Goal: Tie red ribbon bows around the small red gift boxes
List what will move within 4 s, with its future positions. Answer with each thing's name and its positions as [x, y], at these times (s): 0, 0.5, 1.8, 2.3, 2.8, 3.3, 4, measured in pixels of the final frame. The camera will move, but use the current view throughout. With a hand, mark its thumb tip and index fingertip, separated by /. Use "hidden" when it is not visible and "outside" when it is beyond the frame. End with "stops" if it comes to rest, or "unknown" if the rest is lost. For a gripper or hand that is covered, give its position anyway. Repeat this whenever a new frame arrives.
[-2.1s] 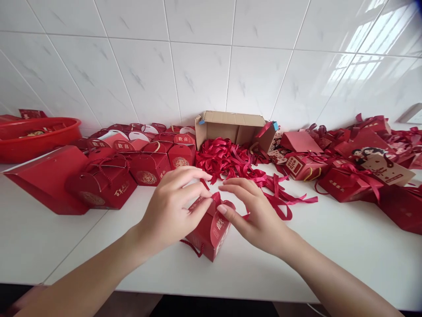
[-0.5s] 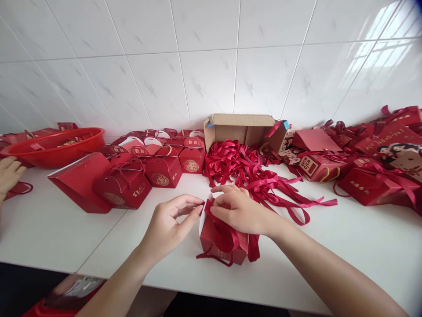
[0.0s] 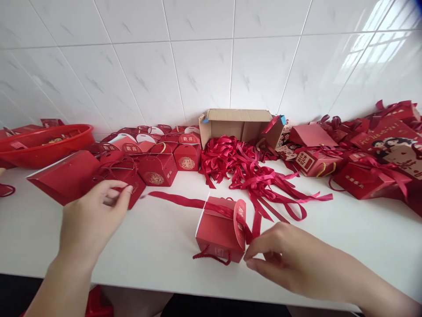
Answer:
red satin ribbon: [214, 207] [221, 209] [222, 212] [218, 217] [220, 220] [222, 218] [218, 188]
left hand: [129, 192]/[126, 191] [194, 223]/[198, 221] [143, 181]/[143, 195] [171, 137]/[178, 128] [183, 125]/[193, 132] [213, 140]/[209, 142] [214, 162]/[210, 160]
right hand: [254, 259]/[247, 273] [263, 212]/[252, 193] [301, 197]/[297, 195] [287, 142]/[277, 149] [285, 120]/[289, 160] [263, 129]/[259, 132] [244, 183]/[225, 184]

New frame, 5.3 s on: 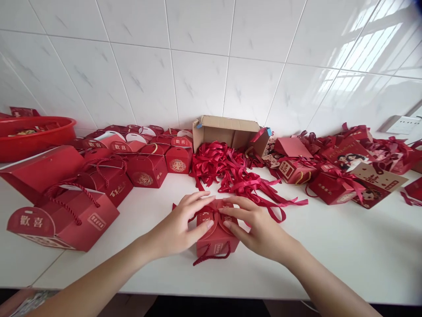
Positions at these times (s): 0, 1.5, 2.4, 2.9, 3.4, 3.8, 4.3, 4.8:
red satin ribbon: [216, 210] [220, 212] [226, 204] [220, 203] [221, 197] [222, 198] [221, 203] [222, 204]
left hand: [211, 221]/[219, 200] [210, 214]/[185, 221] [214, 200]/[213, 184] [208, 205]/[191, 217] [227, 180]/[219, 183] [220, 202]/[218, 199] [213, 207]/[216, 211] [209, 205]/[218, 208]
right hand: [229, 224]/[217, 214] [239, 214]/[249, 225] [226, 205]/[222, 212] [223, 204]/[217, 207] [218, 209]/[220, 219] [224, 200]/[226, 210] [224, 206]/[220, 205] [227, 206]/[223, 208]

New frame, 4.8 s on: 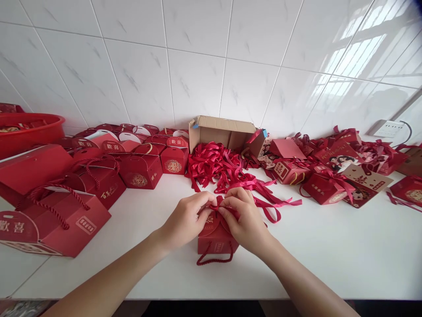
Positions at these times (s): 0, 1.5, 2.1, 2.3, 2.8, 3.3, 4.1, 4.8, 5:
small red gift box with cord handles: [217, 232] [213, 237] [212, 235] [212, 236] [211, 238] [212, 237] [215, 233] stops
red satin ribbon: [218, 206] [224, 226] [217, 231] [217, 232] [217, 233] [220, 233] [217, 228] stops
left hand: [205, 207]/[214, 210] [212, 214]/[216, 216] [205, 211]/[210, 214] [204, 213]/[206, 217] [214, 211]/[210, 224] [215, 215]/[206, 223] [221, 213]/[210, 219] [220, 210]/[215, 216] [220, 211]/[208, 218]
right hand: [223, 207]/[219, 210] [225, 217]/[224, 207] [228, 222]/[210, 222] [226, 226]/[209, 227] [224, 225]/[209, 232] [226, 224]/[211, 234] [233, 202]/[242, 205] [226, 208]/[229, 209] [226, 204]/[224, 207]

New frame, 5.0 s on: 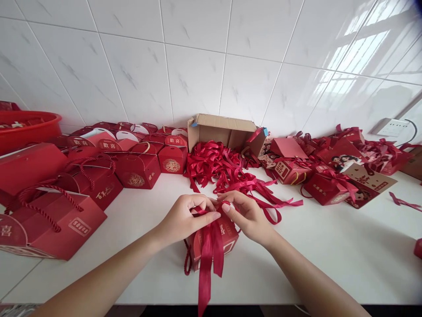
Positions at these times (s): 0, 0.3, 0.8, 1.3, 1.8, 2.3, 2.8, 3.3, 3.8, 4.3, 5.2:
small red gift box with cord handles: [211, 238] [210, 238] [210, 238] [210, 238] [212, 239] [212, 240] [213, 241] [213, 242] [211, 241] [211, 243] [282, 270]
red satin ribbon: [212, 231] [211, 228] [210, 228] [211, 228] [214, 230] [214, 231] [217, 232] [216, 232] [214, 232] [214, 234] [294, 266]
left hand: [218, 213]/[205, 221] [216, 211]/[200, 220] [215, 212]/[195, 216] [216, 212]/[194, 216] [212, 218]/[197, 220] [213, 218]/[196, 220] [217, 217]/[200, 223] [216, 220]/[192, 223] [216, 218]/[206, 226] [215, 221]/[207, 227] [182, 189]/[182, 182]
right hand: [224, 206]/[222, 209] [228, 209]/[220, 209] [226, 210]/[220, 211] [226, 210]/[224, 197] [226, 212]/[222, 205] [226, 212]/[221, 207] [227, 209]/[230, 207] [228, 206]/[227, 207] [236, 214]/[232, 214] [235, 216]/[227, 217] [312, 294]/[301, 225]

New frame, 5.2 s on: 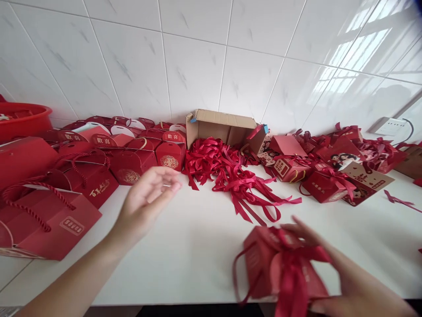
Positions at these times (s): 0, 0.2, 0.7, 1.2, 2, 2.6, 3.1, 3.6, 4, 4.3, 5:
small red gift box with cord handles: [280, 267] [299, 248] [340, 207] stops
red satin ribbon: [292, 262] [311, 239] [350, 191] [350, 191] [350, 191] [350, 191] [350, 191] hidden hidden hidden hidden
small red gift box with cord handles: [45, 225] [45, 225] [45, 225] [142, 248] [210, 194] [209, 198] [209, 191] [205, 190] [201, 192] [201, 193] [207, 195]
red satin ribbon: hidden hidden [238, 195] [257, 169] [239, 188] [235, 185] [212, 163] [210, 181] [208, 194] [208, 195] [208, 191]
left hand: [181, 186]/[180, 179] [175, 183]/[171, 179] unknown

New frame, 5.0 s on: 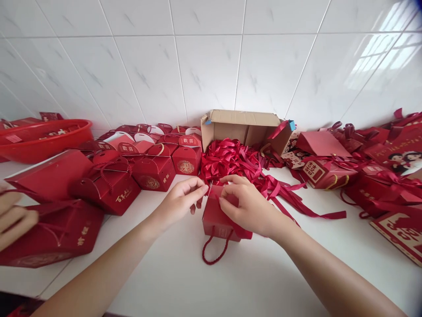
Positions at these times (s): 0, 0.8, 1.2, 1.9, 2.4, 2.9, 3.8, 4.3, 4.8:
small red gift box with cord handles: [222, 215] [225, 230] stops
red satin ribbon: [224, 204] [223, 192] [222, 192] [222, 189] [226, 204] [225, 207] [233, 210] [244, 150] [223, 182]
left hand: [209, 185]/[204, 197] [202, 199]/[210, 196] [191, 179]/[196, 174] [169, 182]/[171, 181] [179, 136]/[189, 134] [201, 126]/[206, 124] [202, 124]/[208, 127] [239, 151]/[236, 164] [224, 167]/[221, 181]
right hand: [220, 200]/[224, 211] [252, 231]/[242, 203] [262, 185]/[257, 178] [273, 187]/[278, 187] [285, 141]/[284, 143] [292, 126]/[286, 132] [307, 113]/[303, 123] [258, 145]/[253, 151] [249, 174]/[229, 184]

